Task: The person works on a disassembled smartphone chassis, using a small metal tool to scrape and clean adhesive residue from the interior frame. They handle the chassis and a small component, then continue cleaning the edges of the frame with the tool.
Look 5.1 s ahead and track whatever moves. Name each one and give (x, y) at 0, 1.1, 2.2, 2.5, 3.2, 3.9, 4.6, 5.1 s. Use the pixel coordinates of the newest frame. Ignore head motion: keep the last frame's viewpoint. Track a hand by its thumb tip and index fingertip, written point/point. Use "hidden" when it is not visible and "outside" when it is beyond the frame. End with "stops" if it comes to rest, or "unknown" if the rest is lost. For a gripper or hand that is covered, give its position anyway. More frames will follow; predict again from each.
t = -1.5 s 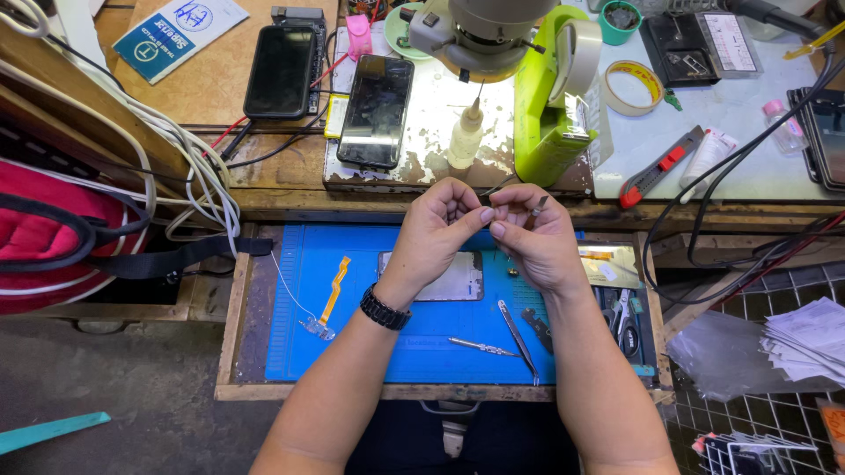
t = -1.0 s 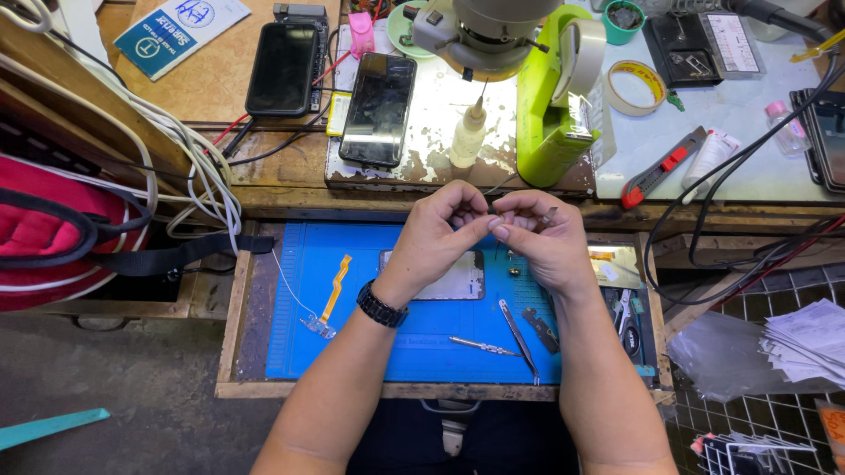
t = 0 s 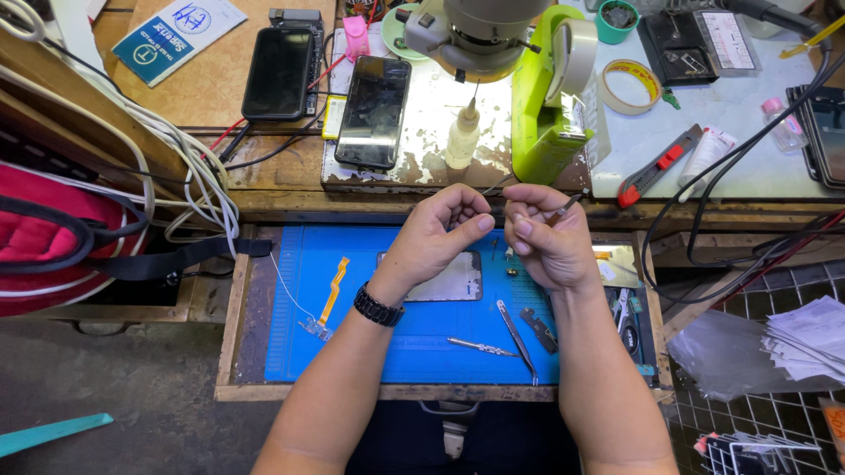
small metal scraper blade: (551, 218) (530, 218) (544, 215) (535, 215) (517, 228) (551, 216) (528, 212) (513, 212)
left hand: (491, 223)/(488, 214) (491, 222)/(480, 213) (495, 220)/(479, 213) (497, 223)/(482, 214) (492, 232)/(484, 218) (488, 225)/(483, 215) (493, 229)/(481, 215) (470, 203)/(476, 196)
right hand: (522, 227)/(512, 192) (494, 232)/(496, 193) (517, 222)/(509, 193) (501, 234)/(502, 197) (495, 239)/(490, 210) (523, 227)/(516, 192) (505, 219)/(499, 194) (496, 215)/(489, 197)

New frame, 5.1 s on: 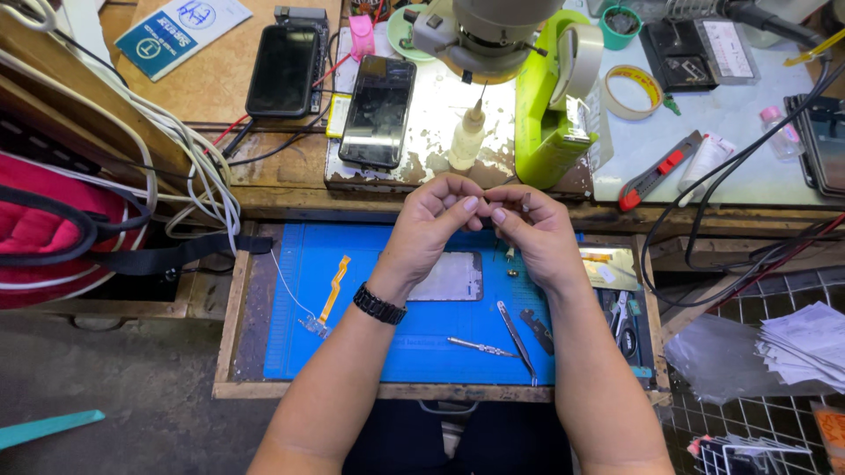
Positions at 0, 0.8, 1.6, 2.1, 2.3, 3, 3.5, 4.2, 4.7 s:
small metal scraper blade: (515, 210) (506, 212) (514, 204) (514, 198) (505, 197) (487, 213) stops
left hand: (472, 200)/(479, 193) (483, 209)/(484, 198) (429, 170)/(461, 184) (392, 160)/(459, 166) (390, 161)/(460, 157) (374, 170)/(453, 136) (372, 167)/(455, 133) (376, 172)/(457, 135) (374, 171)/(460, 139)
right hand: (498, 213)/(491, 195) (486, 215)/(483, 197) (501, 204)/(494, 192) (506, 207)/(500, 180) (502, 205)/(500, 180) (483, 220)/(488, 209) (480, 223)/(483, 211) (481, 220)/(482, 205) (486, 219)/(484, 207)

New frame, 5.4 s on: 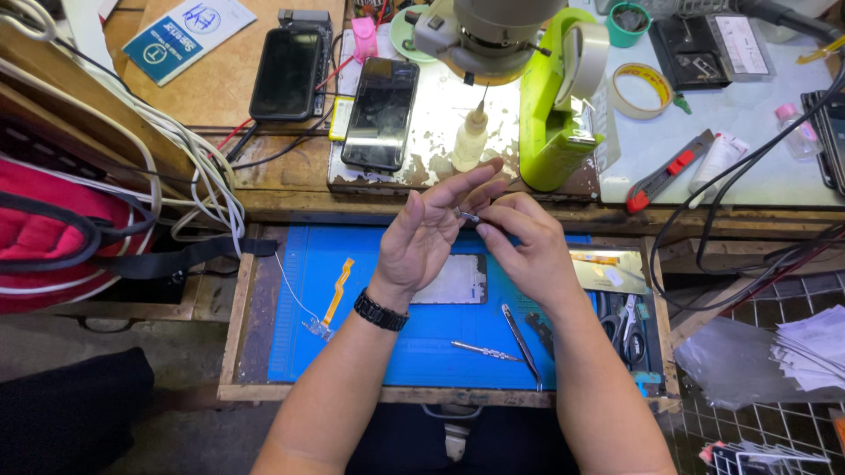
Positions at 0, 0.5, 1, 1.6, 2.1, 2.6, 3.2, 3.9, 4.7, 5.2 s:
left hand: (409, 193)/(489, 168) (400, 193)/(486, 165) (374, 175)/(472, 151) (379, 173)/(472, 150) (387, 172)/(468, 153) (383, 170)/(461, 152) (377, 168)/(456, 147) (378, 170)/(455, 147) (411, 204)/(475, 162) (402, 211)/(472, 153)

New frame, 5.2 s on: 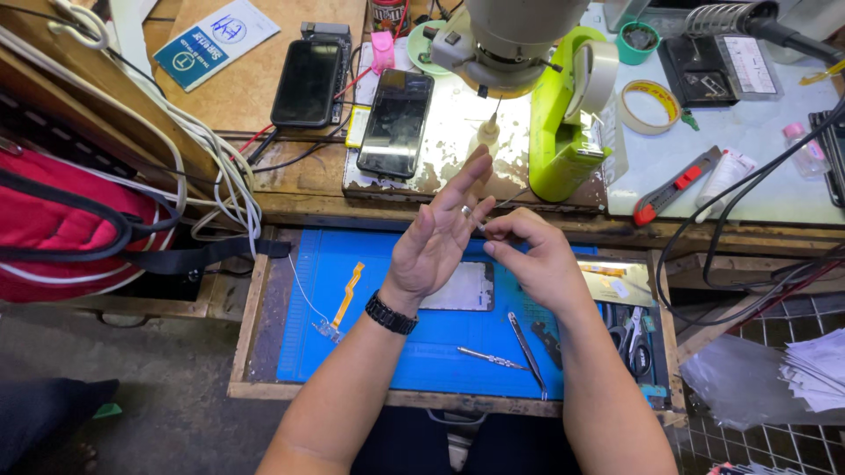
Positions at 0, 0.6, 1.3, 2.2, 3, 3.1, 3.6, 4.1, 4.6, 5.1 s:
small metal scraper blade: (488, 232) (476, 240) (476, 260) hidden (470, 252) (469, 253) (467, 253) (473, 237) (499, 226) (528, 222)
left hand: (417, 211)/(485, 159) (428, 219)/(488, 156) (460, 253)/(510, 172) (467, 247)/(513, 173) (457, 232)/(513, 196) (455, 227)/(512, 193) (450, 223)/(511, 193) (400, 180)/(488, 167) (419, 197)/(493, 173) (483, 211)/(481, 191)
right hand: (487, 248)/(487, 233) (476, 255)/(475, 246) (472, 256)/(475, 249) (483, 226)/(488, 217) (466, 252)/(474, 241) (464, 249)/(472, 241) (464, 250)/(470, 242) (472, 245)/(478, 240) (494, 232)/(493, 218) (540, 227)/(531, 203)

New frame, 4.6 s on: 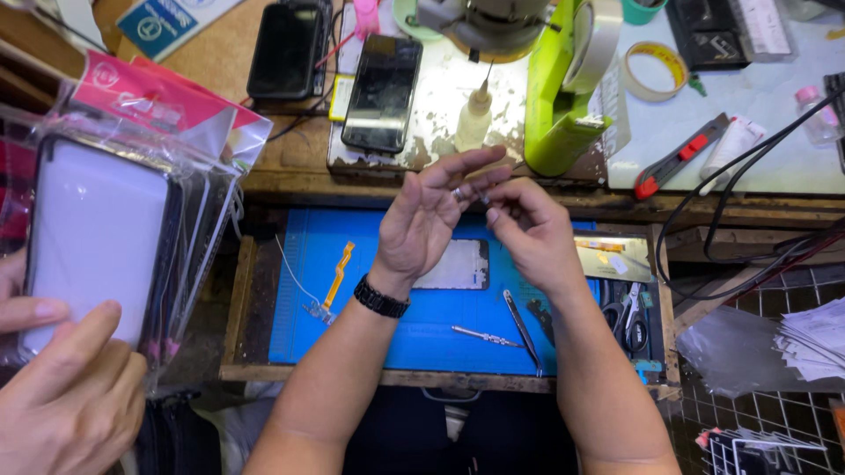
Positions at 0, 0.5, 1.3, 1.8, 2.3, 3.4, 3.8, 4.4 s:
small metal scraper blade: (494, 207) (524, 203) hidden hidden hidden (495, 297) (496, 297) hidden
smartphone chassis: (444, 267) (444, 267) (435, 263) (447, 281) (447, 284) (438, 286) (438, 285) (429, 291)
left hand: (408, 180)/(486, 152) (476, 193)/(475, 172) (480, 281)/(475, 254) (469, 280)/(468, 260) (474, 308)/(468, 262) (470, 309)/(469, 262) (472, 312)/(470, 263) (479, 281)/(475, 253)
right hand: (489, 214)/(488, 200) (537, 208)/(528, 183) (513, 205)/(515, 196) (513, 316)/(523, 301) (503, 322)/(507, 305) (492, 309)/(492, 301) (494, 310)/(493, 302) (496, 317)/(492, 308)

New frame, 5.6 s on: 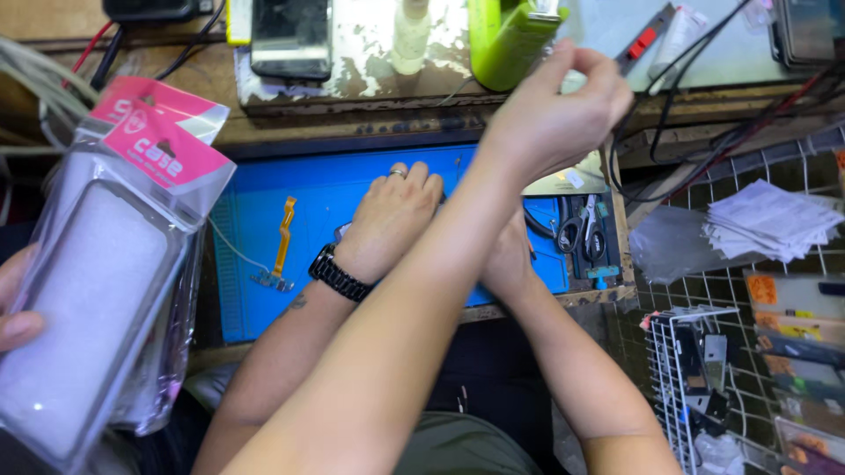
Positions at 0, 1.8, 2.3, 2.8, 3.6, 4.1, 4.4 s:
small metal scraper blade: hidden (491, 216) hidden hidden (490, 254) stops
smartphone chassis: hidden (409, 260) (387, 256) (394, 248) (404, 266) stops
left hand: (458, 172)/(451, 157) (436, 87)/(447, 86) (523, 53)/(556, 23) (590, 73)/(588, 66) (447, 296)/(441, 266) stops
right hand: (454, 225)/(459, 204) (465, 209)/(470, 199) (468, 226)/(472, 211) (484, 247)/(486, 232) (476, 254)/(473, 246) (478, 257)/(475, 247) (471, 253)/(467, 246)

